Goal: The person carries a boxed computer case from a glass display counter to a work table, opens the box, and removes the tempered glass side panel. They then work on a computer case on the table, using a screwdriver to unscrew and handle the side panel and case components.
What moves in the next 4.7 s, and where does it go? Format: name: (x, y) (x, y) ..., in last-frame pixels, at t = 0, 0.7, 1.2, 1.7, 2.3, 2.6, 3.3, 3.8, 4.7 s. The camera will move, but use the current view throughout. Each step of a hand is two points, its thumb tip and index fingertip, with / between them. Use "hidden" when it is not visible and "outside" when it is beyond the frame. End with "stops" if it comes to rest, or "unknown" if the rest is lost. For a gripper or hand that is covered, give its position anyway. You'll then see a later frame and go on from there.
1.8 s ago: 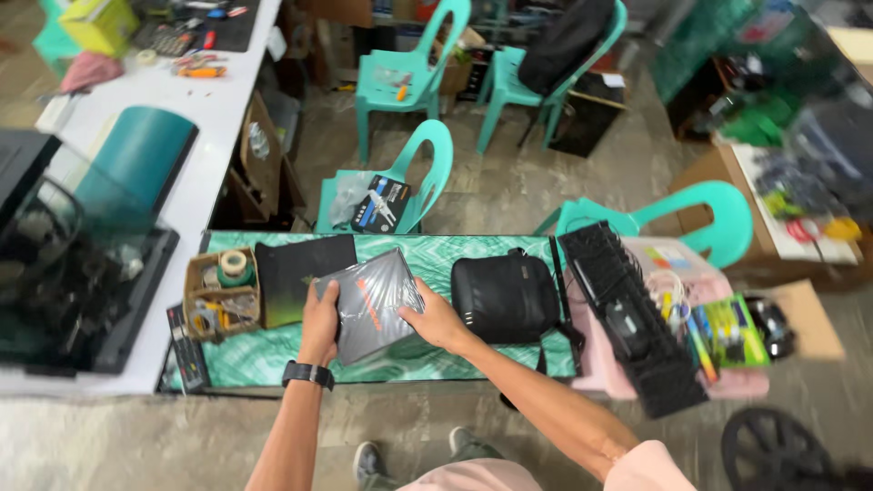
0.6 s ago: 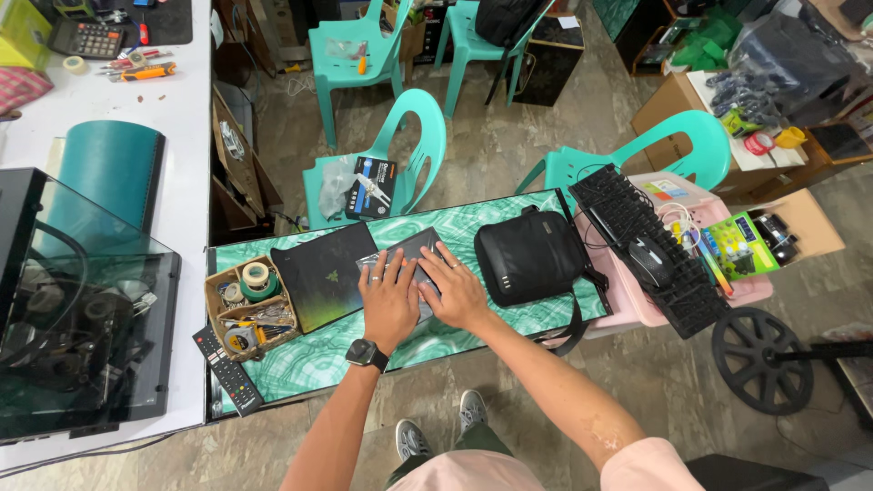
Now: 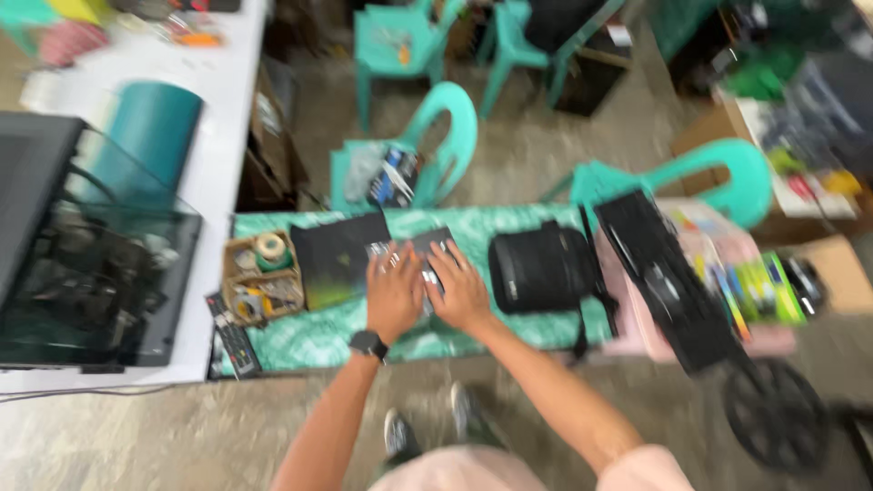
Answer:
black shrink-wrapped Cougar box: (413, 265) (403, 267) (405, 267) (402, 274) (385, 279) (385, 279) (385, 279) hidden hidden
left hand: (420, 279)/(420, 254) (391, 317)/(380, 295) (389, 319)/(379, 299) (393, 319)/(382, 296) (448, 344)/(423, 306) (480, 353)/(472, 312) (808, 426)/(816, 400) outside outside
right hand: (429, 283)/(431, 256) (392, 304)/(382, 283) (390, 304)/(376, 288) (396, 305)/(381, 289) (468, 365)/(454, 325) (537, 378)/(543, 347) (793, 416)/(799, 396) outside outside

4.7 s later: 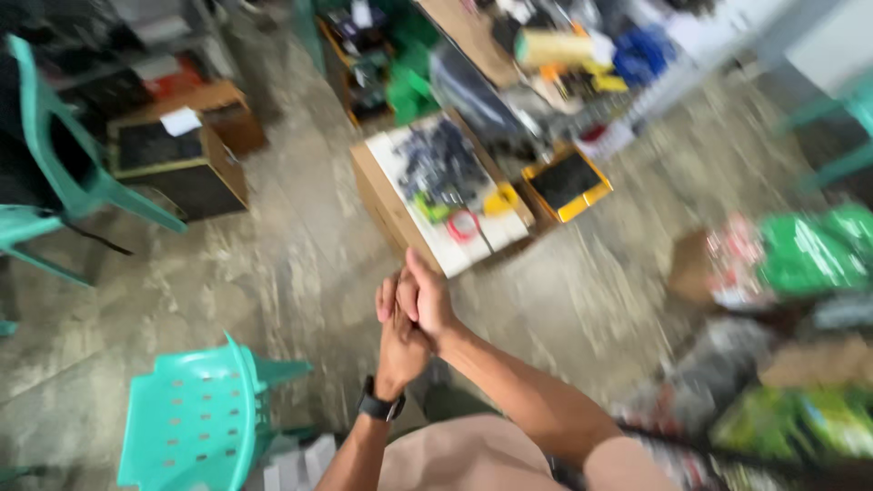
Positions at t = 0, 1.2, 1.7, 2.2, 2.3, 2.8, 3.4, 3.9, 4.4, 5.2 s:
orange-handled screwdriver: outside outside outside outside outside outside outside outside outside (31, 447)
left hand: (420, 320)/(420, 275) outside outside outside outside outside outside outside outside (187, 328)/(185, 349)
right hand: (423, 250)/(427, 308) outside outside outside outside outside outside outside outside (35, 421)/(54, 435)

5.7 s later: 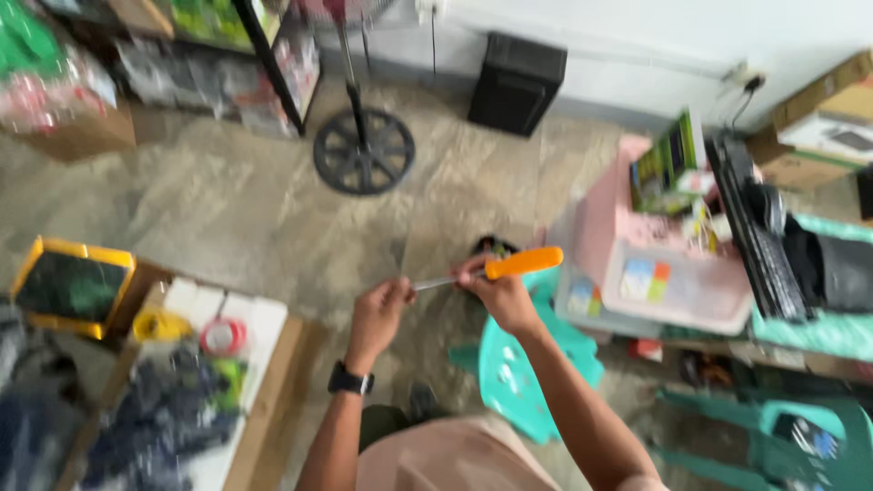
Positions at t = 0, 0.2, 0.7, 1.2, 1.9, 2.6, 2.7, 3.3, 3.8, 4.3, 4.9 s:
orange-handled screwdriver: (511, 265) (443, 191) (459, 71) outside outside outside outside outside outside outside outside
left hand: (405, 281)/(411, 295) (405, 223)/(404, 214) (446, 63)/(453, 49) outside outside outside outside outside outside outside outside
right hand: (462, 277)/(461, 274) (437, 223)/(440, 222) (473, 108)/(482, 106) (620, 24)/(625, 21) (803, 24)/(832, 23) outside outside outside outside outside outside

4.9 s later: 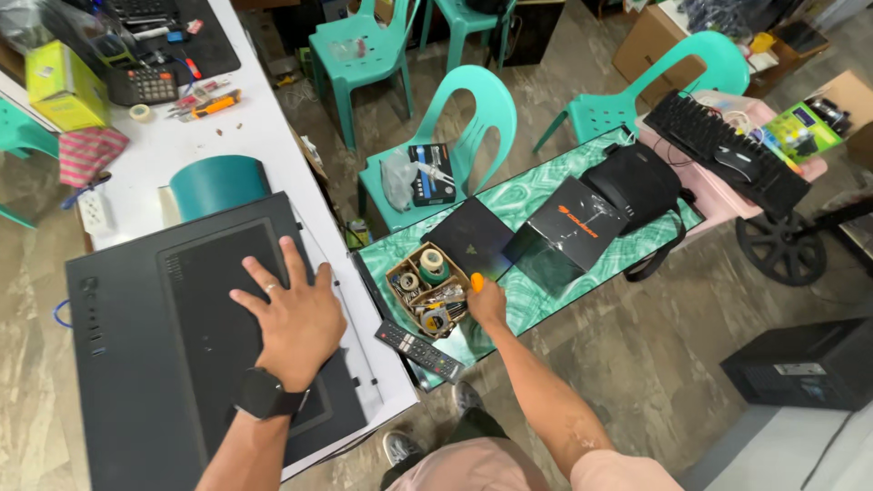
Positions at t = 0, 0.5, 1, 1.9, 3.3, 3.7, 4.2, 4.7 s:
orange-handled screwdriver: (477, 282) (487, 262) (464, 242) (418, 204) (416, 213) (436, 289) (427, 318) (434, 308)
cardboard organizer tray with tape and tools: (430, 289) (455, 280) (458, 288) stops
left hand: (324, 300)/(319, 265) (329, 301)/(312, 257) (332, 308)/(302, 258) (299, 251)/(299, 241) (296, 250)/(296, 239) (292, 253)/(292, 240) (293, 258)/(295, 246) (298, 260)/(295, 249)
right hand: (468, 287)/(478, 282) (479, 272)/(491, 250) (455, 254)/(456, 221) (428, 194)/(439, 187) (429, 199)/(424, 195) (445, 292)/(435, 290) (436, 320)/(431, 325) (444, 316)/(440, 315)

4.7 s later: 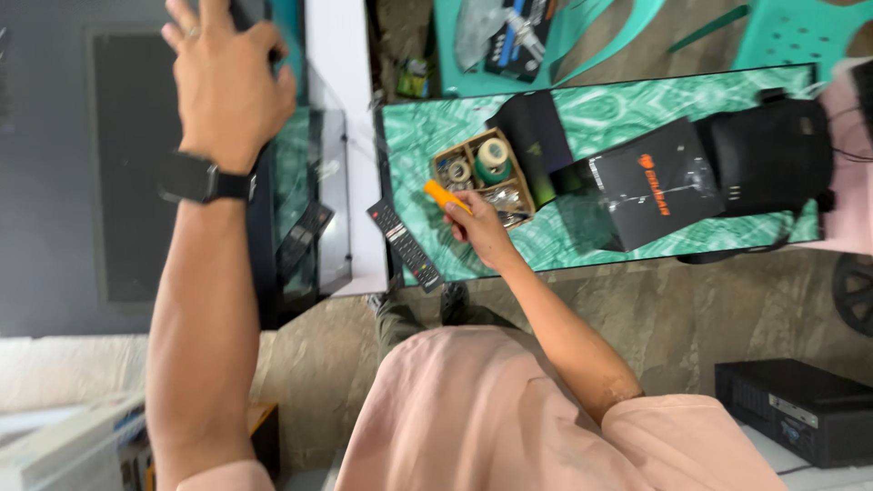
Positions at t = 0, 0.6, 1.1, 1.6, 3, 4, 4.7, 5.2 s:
orange-handled screwdriver: (441, 195) (527, 183) (525, 200) stops
left hand: (276, 73)/(274, 55) (268, 72)/(265, 52) (268, 56)/(274, 62) (281, 51)/(283, 30) (292, 81)/(290, 40) (316, 100)/(320, 78) (320, 111)/(319, 81) (321, 113)/(318, 80)
right hand: (448, 208)/(447, 204) (512, 208)/(530, 183) (352, 156)/(353, 155) (304, 47)/(294, 57) (360, 106)/(361, 125) (311, 137)/(310, 130) (329, 137)/(334, 143) (327, 140)/(332, 142)

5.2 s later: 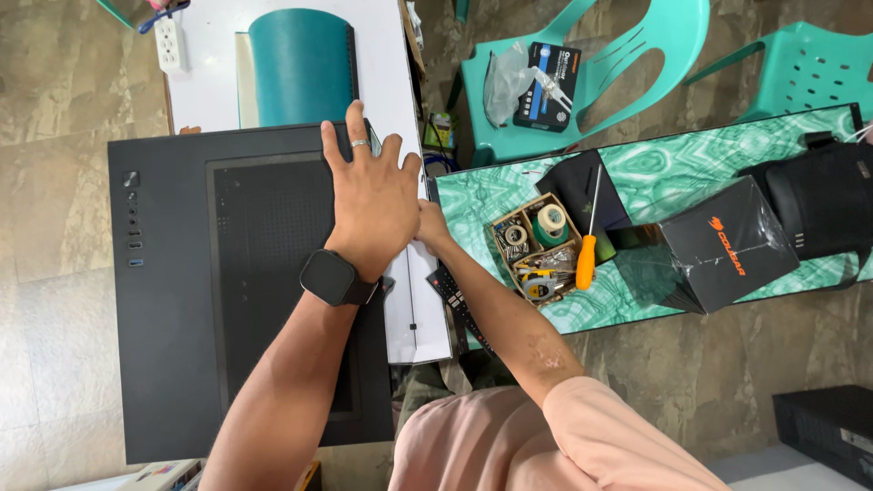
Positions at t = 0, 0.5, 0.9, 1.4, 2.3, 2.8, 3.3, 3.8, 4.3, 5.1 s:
left hand: (409, 198)/(405, 168) (407, 189)/(405, 168) (404, 184)/(405, 165) (400, 185)/(411, 160) (397, 266)/(407, 234) (401, 266)/(408, 240) (397, 269)/(411, 238) (408, 260)/(410, 241) stops
right hand: (391, 209)/(395, 209) (392, 197)/(389, 190) (391, 195)/(395, 196) (410, 253)/(405, 256) (418, 308)/(407, 322) (418, 308)/(409, 322) (420, 313)/(411, 329) (423, 309)/(420, 327) (420, 314)/(418, 325) (418, 303)/(418, 310)

